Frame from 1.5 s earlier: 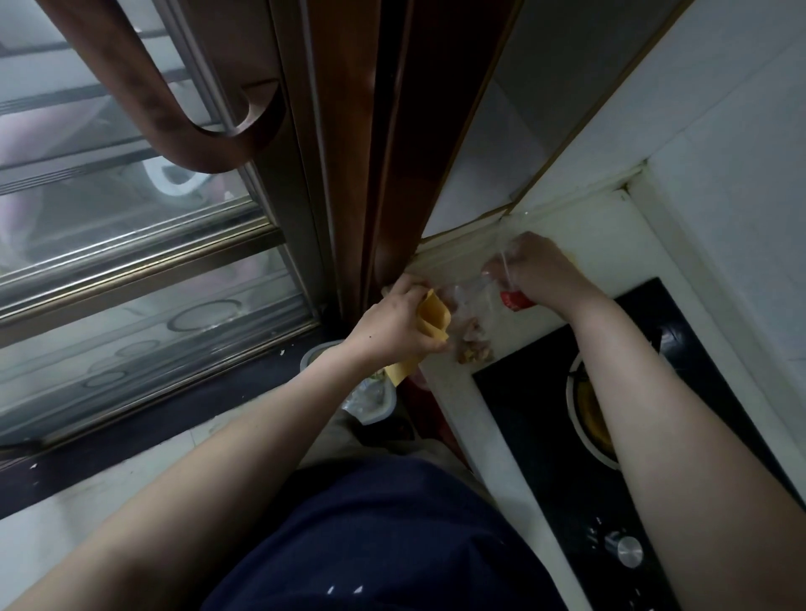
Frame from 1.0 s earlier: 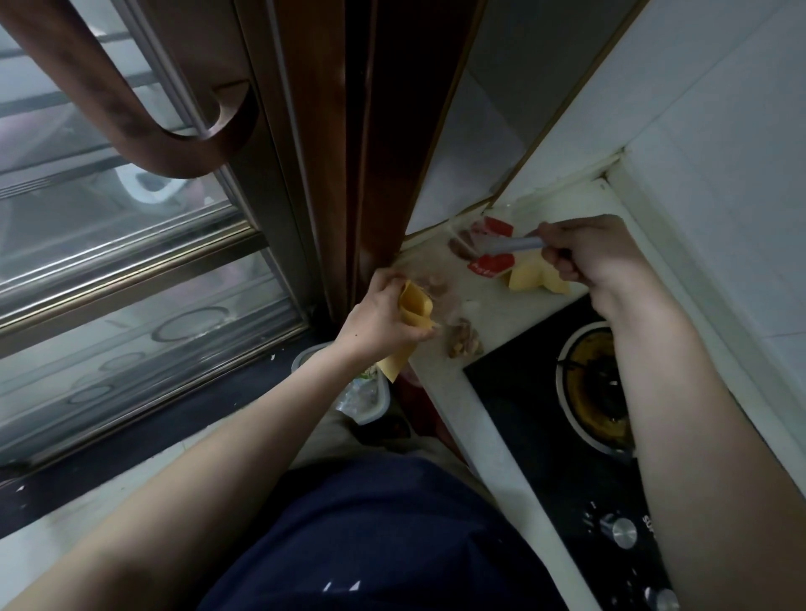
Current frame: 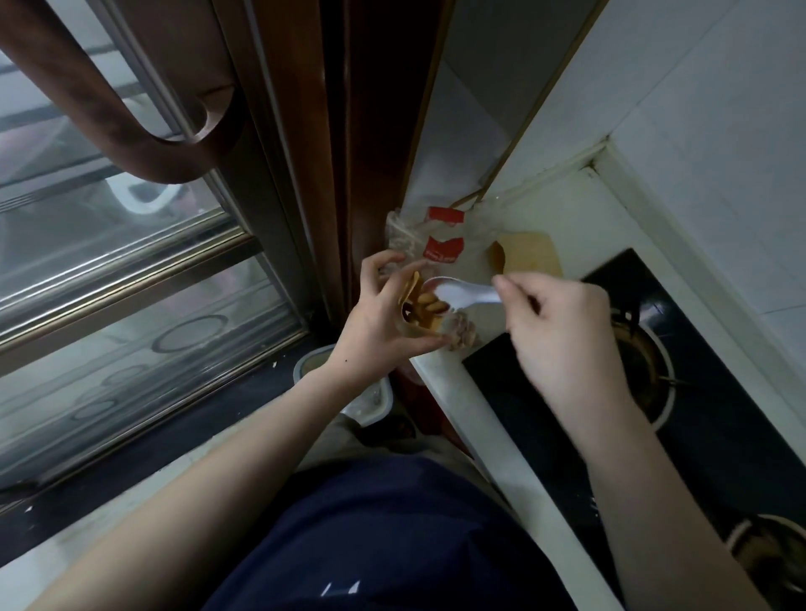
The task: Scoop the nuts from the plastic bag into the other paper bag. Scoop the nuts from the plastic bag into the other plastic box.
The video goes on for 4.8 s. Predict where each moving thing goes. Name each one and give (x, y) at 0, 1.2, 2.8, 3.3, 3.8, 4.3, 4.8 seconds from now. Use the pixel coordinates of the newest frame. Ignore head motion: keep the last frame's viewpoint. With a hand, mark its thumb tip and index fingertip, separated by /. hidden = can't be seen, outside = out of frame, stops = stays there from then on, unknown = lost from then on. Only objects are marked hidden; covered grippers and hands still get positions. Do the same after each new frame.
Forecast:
white spoon with red pattern: (456, 295) (619, 367) (595, 374) (578, 415) (497, 388) (471, 399) (453, 393)
brown paper pouch: (418, 312) (500, 293) (494, 313) stops
small clear zip bag: hidden hidden hidden (567, 318) (476, 360) (449, 344) (434, 341)
left hand: (446, 338)/(426, 264) (534, 312)/(504, 293) (541, 234)/(513, 217) (523, 313)/(545, 308) (493, 371)/(479, 372) (437, 360)/(450, 376) (423, 359)/(432, 363)
right hand: (501, 280)/(491, 299) (663, 410)/(645, 396) (640, 411)/(613, 421) (612, 339)/(590, 348) (474, 376)/(474, 381) (450, 381)/(452, 357) (427, 380)/(429, 353)

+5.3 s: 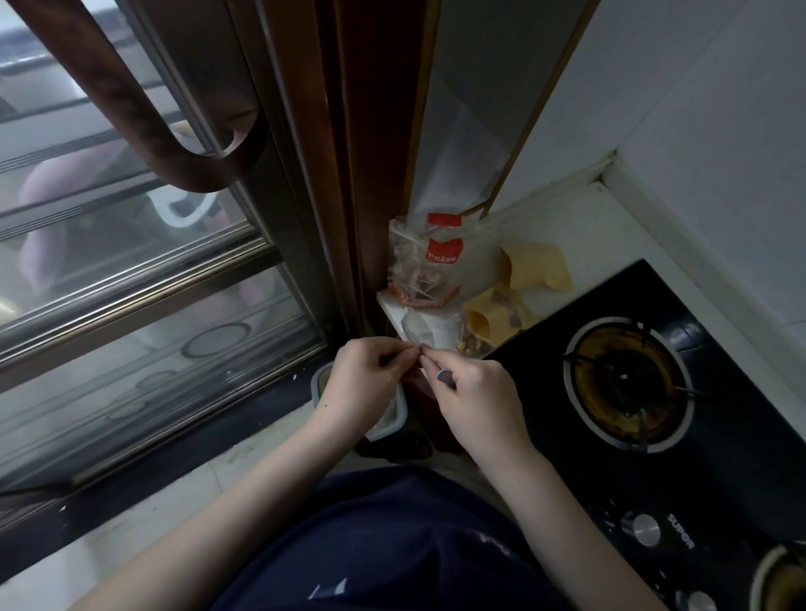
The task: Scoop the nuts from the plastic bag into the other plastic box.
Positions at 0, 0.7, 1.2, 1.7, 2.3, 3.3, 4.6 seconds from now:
white spoon with red pattern: (446, 378) (448, 367) (456, 364) (479, 400) (508, 291) hidden (446, 283)
clear plastic nut bag with red label: (427, 261) (427, 261) (427, 261) (427, 261) (427, 261) (427, 265) (451, 284)
small clear zip bag: (426, 335) (421, 349) (424, 353) (429, 349) (402, 321) (390, 307) (391, 312)
left hand: (413, 348)/(422, 347) (415, 356)/(412, 368) (412, 359)/(397, 375) (451, 387)/(438, 309) (438, 336)/(419, 289) (420, 318)/(398, 291) (414, 322)/(399, 306)
right hand: (422, 361)/(422, 348) (428, 357)/(439, 371) (434, 357)/(451, 367) (432, 349)/(455, 368) (529, 244)/(508, 259) (456, 240)/(458, 253) (474, 272)/(472, 273)

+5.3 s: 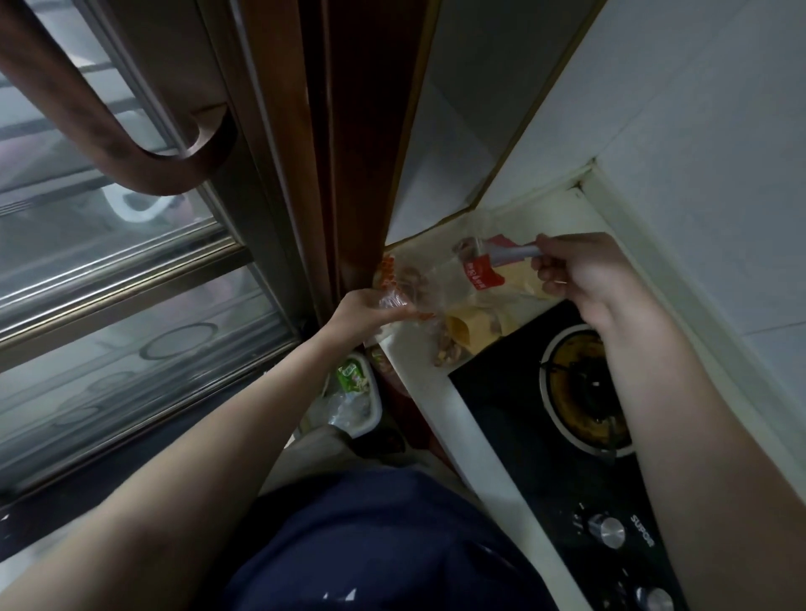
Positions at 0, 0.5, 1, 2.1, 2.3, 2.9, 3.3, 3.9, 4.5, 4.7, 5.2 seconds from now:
white spoon with red pattern: (494, 253) (501, 239) (488, 243) (517, 248) (547, 245) (488, 262) (446, 309) (415, 308) (438, 315) (452, 306) (508, 270)
clear plastic nut bag with red label: (441, 271) (435, 262) (444, 269) (444, 269) (444, 269) (454, 276) (451, 313) (420, 317) (426, 325) (431, 322) (436, 301)
small clear zip bag: (394, 302) (401, 293) (417, 272) (423, 290) (403, 302) (401, 329) (394, 341) (388, 346) (379, 345) (380, 341) (388, 323)
left hand: (418, 310)/(408, 304) (430, 310)/(411, 289) (455, 291)/(432, 244) (451, 310)/(429, 269) (434, 319)/(408, 286) (428, 342)/(411, 310) (416, 355)/(399, 327) (411, 354)/(402, 338) (403, 348)/(402, 345) (405, 344)/(403, 342) (417, 330)/(412, 331)
right hand: (534, 237)/(527, 248) (546, 234)/(535, 241) (542, 244)/(534, 250) (571, 248)/(549, 263) (577, 242)/(556, 261) (514, 245)/(507, 252) (498, 308)/(494, 322) (438, 306)/(446, 316) (471, 314)/(470, 309) (501, 293)/(489, 286) (550, 277)/(544, 279)

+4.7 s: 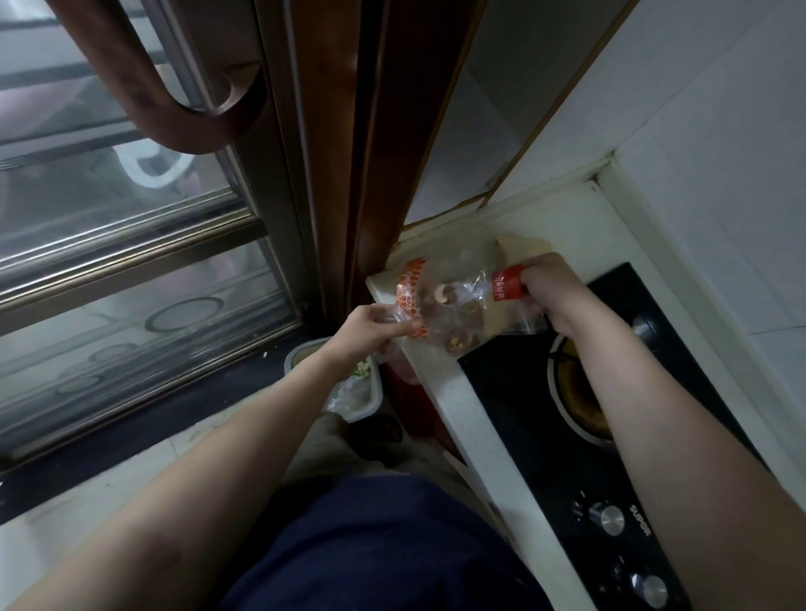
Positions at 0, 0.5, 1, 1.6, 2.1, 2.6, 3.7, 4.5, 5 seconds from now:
white spoon with red pattern: (469, 290) (530, 255) (536, 240) (478, 262) (490, 230) hidden (448, 280) (464, 291) (509, 253)
clear plastic nut bag with red label: (460, 297) (470, 275) (460, 248) (460, 248) (460, 248) (430, 268) (460, 267) (469, 281) (465, 259)
small clear zip bag: (395, 320) (404, 303) (424, 293) (443, 272) (407, 282) (388, 298) (406, 309) (398, 306) (393, 295)
left hand: (423, 324)/(418, 323) (433, 312)/(427, 313) (454, 305)/(431, 275) (465, 294)/(454, 247) (436, 295)/(413, 259) (416, 308)/(389, 278) (431, 322)/(421, 296) (427, 310)/(411, 287) (418, 297)/(405, 298)
right hand: (520, 279)/(508, 271) (572, 263)/(566, 265) (584, 255)/(579, 259) (520, 270)/(509, 261) (528, 222)/(517, 215) (464, 245)/(457, 258) (480, 281)/(480, 274) (507, 288)/(505, 297) (549, 254)/(546, 260)

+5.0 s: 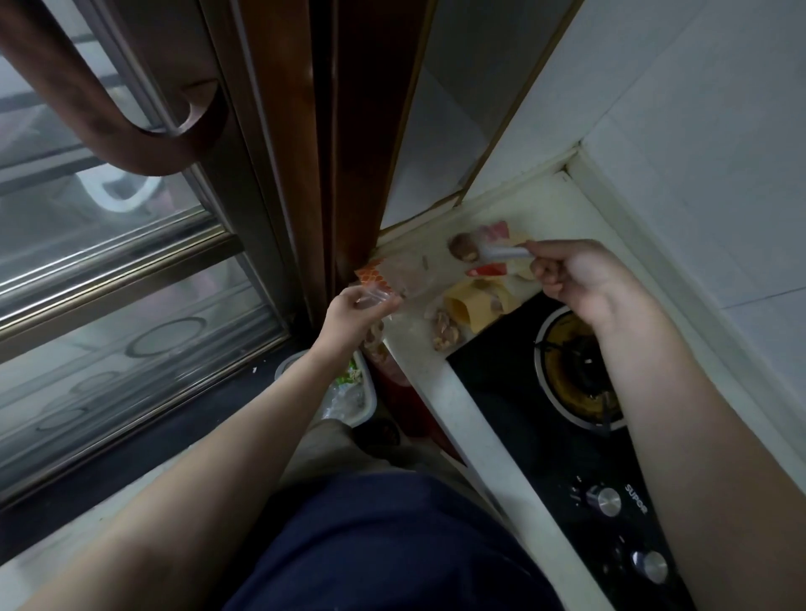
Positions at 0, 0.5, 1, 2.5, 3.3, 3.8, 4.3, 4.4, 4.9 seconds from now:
white spoon with red pattern: (485, 249) (488, 222) (483, 241) (373, 245) hidden hidden (420, 281) (413, 284) (412, 298)
clear plastic nut bag with red label: (435, 262) (404, 268) (404, 268) (404, 268) (407, 279) (420, 272) (425, 284) (422, 289) (431, 298)
small clear zip bag: (375, 300) (387, 311) (416, 295) (380, 304) (369, 324) (374, 302) (380, 309) (378, 310) (353, 294)
left hand: (400, 300)/(388, 302) (411, 317)/(387, 304) (444, 310)/(423, 271) (403, 304)/(401, 298) (389, 339)/(373, 310) (399, 313)/(381, 293) (405, 318)/(395, 298) (405, 317)/(395, 301) (371, 300)/(367, 287)
right hand: (524, 247)/(521, 253) (526, 223)/(521, 228) (528, 244)/(523, 250) (394, 221)/(392, 219) (435, 267)/(438, 282) (451, 279)/(451, 289) (443, 276)/(444, 269) (434, 280)/(437, 281) (448, 289)/(444, 292)

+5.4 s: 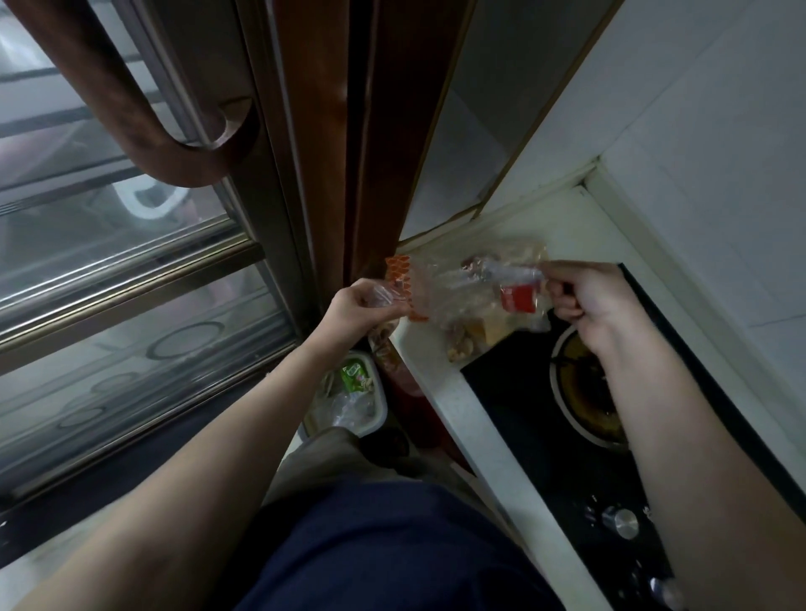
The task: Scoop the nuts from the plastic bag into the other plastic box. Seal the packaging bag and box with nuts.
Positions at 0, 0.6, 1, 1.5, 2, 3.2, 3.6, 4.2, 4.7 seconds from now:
white spoon with red pattern: (499, 271) (513, 202) (493, 281) (503, 284) (564, 269) (583, 259) stops
clear plastic nut bag with red label: (463, 290) (448, 247) (448, 262) stops
small clear zip bag: (384, 300) (423, 315) (444, 294) (445, 300) (408, 304) (494, 340) (467, 361) (468, 392) (451, 391)
left hand: (411, 308)/(399, 301) (446, 328)/(437, 309) (470, 313)/(453, 281) (467, 319)/(454, 284) (426, 314)/(424, 293) (482, 321)/(484, 319) (441, 343)/(449, 344) (455, 365)/(453, 364) (452, 375)/(443, 374)
right hand: (541, 274)/(536, 276) (556, 212)/(546, 210) (540, 275)/(528, 279) (542, 291)/(525, 294) (570, 283)/(579, 291) (505, 330)/(510, 328) (492, 360)/(493, 369) (487, 374)/(490, 377) (467, 382)/(466, 373)

